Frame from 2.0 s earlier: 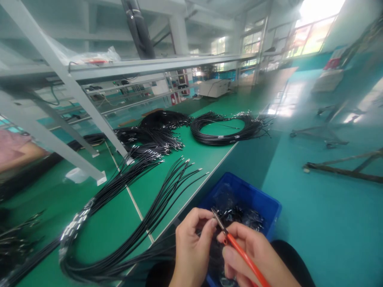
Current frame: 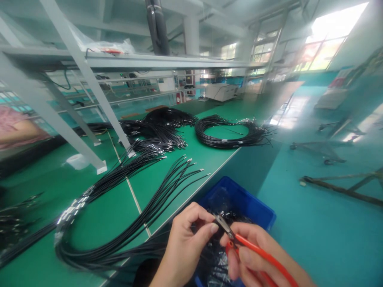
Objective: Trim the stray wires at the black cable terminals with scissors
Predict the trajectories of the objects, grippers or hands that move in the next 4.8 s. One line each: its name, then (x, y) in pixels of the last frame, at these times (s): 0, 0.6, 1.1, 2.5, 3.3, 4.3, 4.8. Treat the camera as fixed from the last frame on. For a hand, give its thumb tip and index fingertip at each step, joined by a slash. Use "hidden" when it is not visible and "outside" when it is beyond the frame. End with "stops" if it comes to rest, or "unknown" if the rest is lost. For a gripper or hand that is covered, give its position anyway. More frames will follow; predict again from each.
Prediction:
red-handled scissors: (247, 246) (261, 235) (256, 226) (245, 236) (241, 230) (244, 231) (227, 238)
black cable with stripped end: hidden hidden (207, 182) (222, 232) (213, 218) (214, 220) (215, 222)
left hand: (216, 224)/(215, 229) (214, 225)/(217, 227) (211, 182)/(210, 181) (223, 230)/(223, 238) (209, 222)/(214, 221) (217, 228)/(213, 230) (222, 233)/(220, 238)
right hand: (235, 252)/(224, 243) (245, 231)/(241, 225) (237, 221)/(238, 210) (227, 225)/(230, 215) (226, 216)/(228, 210) (223, 216)/(234, 206) (222, 225)/(224, 217)

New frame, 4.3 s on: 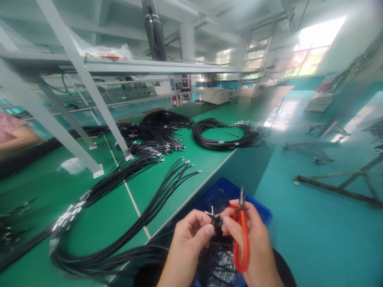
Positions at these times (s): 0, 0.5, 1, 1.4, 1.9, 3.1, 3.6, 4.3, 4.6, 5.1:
red-handled scissors: (242, 227) (227, 234) (228, 246) (230, 246) (232, 248) (250, 232) (254, 245) (246, 245) (252, 250) (197, 226)
curved bundle of black cables: (120, 243) (120, 243) (120, 243) (120, 243) (120, 243) (120, 243) (120, 243) (120, 243) (120, 243) (112, 249)
black cable with stripped end: (213, 218) (215, 219) (205, 213) (211, 217) (209, 215) (225, 226) (216, 220) (214, 224) (223, 228) hidden
left hand: (216, 225)/(213, 228) (221, 229)/(219, 235) (209, 217)/(210, 217) (213, 221)/(215, 223) (213, 218)/(213, 218) (223, 229)/(226, 238) (216, 223)/(214, 228) (216, 224)/(212, 229) (225, 238)/(227, 240) (151, 199)/(148, 203)
right hand: (222, 214)/(231, 204) (221, 223)/(223, 214) (212, 251)/(213, 244) (212, 246)/(212, 238) (216, 257)/(221, 251) (227, 217)/(236, 209) (239, 257)/(229, 239) (230, 253)/(223, 247) (236, 259)/(232, 245) (195, 223)/(192, 215)

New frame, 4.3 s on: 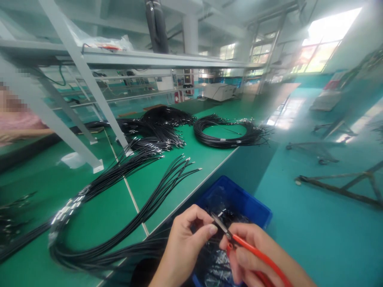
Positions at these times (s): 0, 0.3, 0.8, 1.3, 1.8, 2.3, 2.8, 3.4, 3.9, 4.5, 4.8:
red-handled scissors: (245, 247) (251, 253) (195, 225) (191, 259) (215, 235) (254, 222) (262, 232) (256, 231) (250, 230) (246, 231) (245, 230)
curved bundle of black cables: (117, 240) (117, 240) (108, 247) (106, 257) (109, 253) (121, 242) stops
black cable with stripped end: (212, 224) (222, 228) hidden hidden hidden hidden hidden hidden hidden hidden hidden
black cable with stripped end: hidden hidden hidden hidden (200, 196) (216, 200) (232, 226) (228, 228) (226, 230) (223, 228) (223, 224)
left hand: (215, 225)/(211, 230) (224, 238)/(226, 241) (149, 196)/(146, 200) (151, 214)/(152, 214) (171, 202)/(171, 200) (203, 204)/(207, 196) (227, 228)/(230, 236) (232, 233)/(228, 240) (228, 234)/(226, 243) (226, 231)/(225, 237) (224, 221)/(222, 228)
right hand: (229, 255)/(222, 249) (235, 262)/(230, 247) (193, 221)/(190, 214) (192, 263)/(188, 254) (204, 225)/(207, 215) (239, 209)/(244, 203) (243, 218)/(248, 207) (239, 219)/(242, 211) (231, 216)/(239, 208) (230, 219)/(230, 211) (227, 219)/(228, 211)

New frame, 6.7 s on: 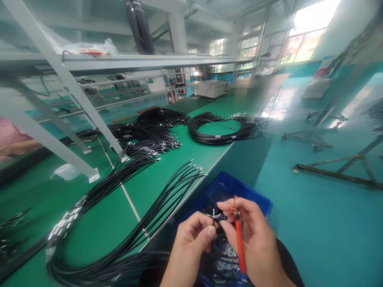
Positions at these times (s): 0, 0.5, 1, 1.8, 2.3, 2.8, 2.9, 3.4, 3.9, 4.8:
red-handled scissors: (239, 233) (222, 235) (226, 244) (233, 245) (231, 245) (250, 232) (249, 230) (248, 232) (242, 236) (238, 242)
black cable with stripped end: (214, 219) (208, 216) (204, 217) (206, 214) (208, 219) (220, 223) (223, 224) (221, 225) (222, 226) (208, 222)
left hand: (216, 226)/(214, 233) (210, 221)/(208, 227) (208, 220)/(207, 220) (209, 218)/(211, 220) (211, 221)/(214, 225) (217, 224)/(220, 230) (220, 226)/(223, 234) (217, 227)/(221, 237) (218, 229)/(220, 240) (211, 224)/(209, 228)
right hand: (223, 219)/(229, 206) (223, 227)/(217, 217) (207, 252)/(210, 243) (216, 254)/(219, 248) (212, 246)/(216, 245) (231, 224)/(236, 211) (229, 216)/(234, 207) (224, 221)/(231, 210) (226, 221)/(230, 212) (229, 250)/(218, 243)

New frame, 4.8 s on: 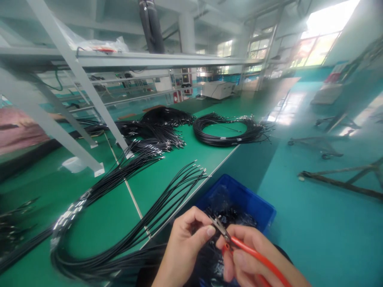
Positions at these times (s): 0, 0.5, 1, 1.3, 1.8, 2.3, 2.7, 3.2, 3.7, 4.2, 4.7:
red-handled scissors: (243, 248) (236, 256) (242, 228) (232, 229) (235, 228) (237, 231) (245, 236) (244, 254) (243, 252) (258, 255) (262, 240)
black cable with stripped end: (212, 225) (211, 224) (216, 227) (215, 232) (218, 231) (218, 234) (214, 230) (211, 232) (210, 232) (211, 228) (226, 235)
left hand: (216, 227)/(213, 230) (213, 226)/(211, 230) (216, 231)/(217, 237) (218, 235)/(218, 244) (219, 232)/(219, 243) (219, 235)/(218, 246) (214, 230)/(215, 241) (212, 233)/(214, 240) (212, 232)/(213, 240) (213, 229)/(210, 236) (223, 239)/(226, 243)
right hand: (235, 256)/(221, 247) (220, 271)/(224, 259) (223, 225)/(225, 206) (212, 224)/(218, 208) (218, 226)/(221, 207) (218, 229)/(224, 209) (224, 231)/(230, 209) (238, 267)/(225, 256) (235, 261)/(222, 255) (243, 271)/(237, 254) (251, 243)/(240, 230)

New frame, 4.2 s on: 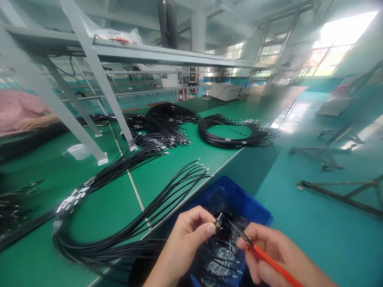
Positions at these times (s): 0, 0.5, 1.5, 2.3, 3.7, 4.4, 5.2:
red-handled scissors: (262, 254) (266, 240) (274, 226) (276, 231) (257, 234) (256, 227) (241, 230)
black cable with stripped end: (215, 224) (227, 233) hidden hidden hidden hidden hidden
black cable with stripped end: hidden hidden (220, 175) (243, 226) (230, 223) (228, 219) (227, 218)
left hand: (217, 225)/(214, 232) (224, 237)/(227, 241) (221, 182)/(222, 175) (240, 234)/(240, 243) (231, 219)/(227, 226) (231, 229)/(227, 236) (232, 229)/(228, 235)
right hand: (247, 268)/(240, 252) (257, 242)/(243, 229) (254, 211)/(254, 202) (255, 214)/(260, 203) (241, 218)/(241, 209) (237, 212)/(240, 202) (237, 222)/(237, 209)

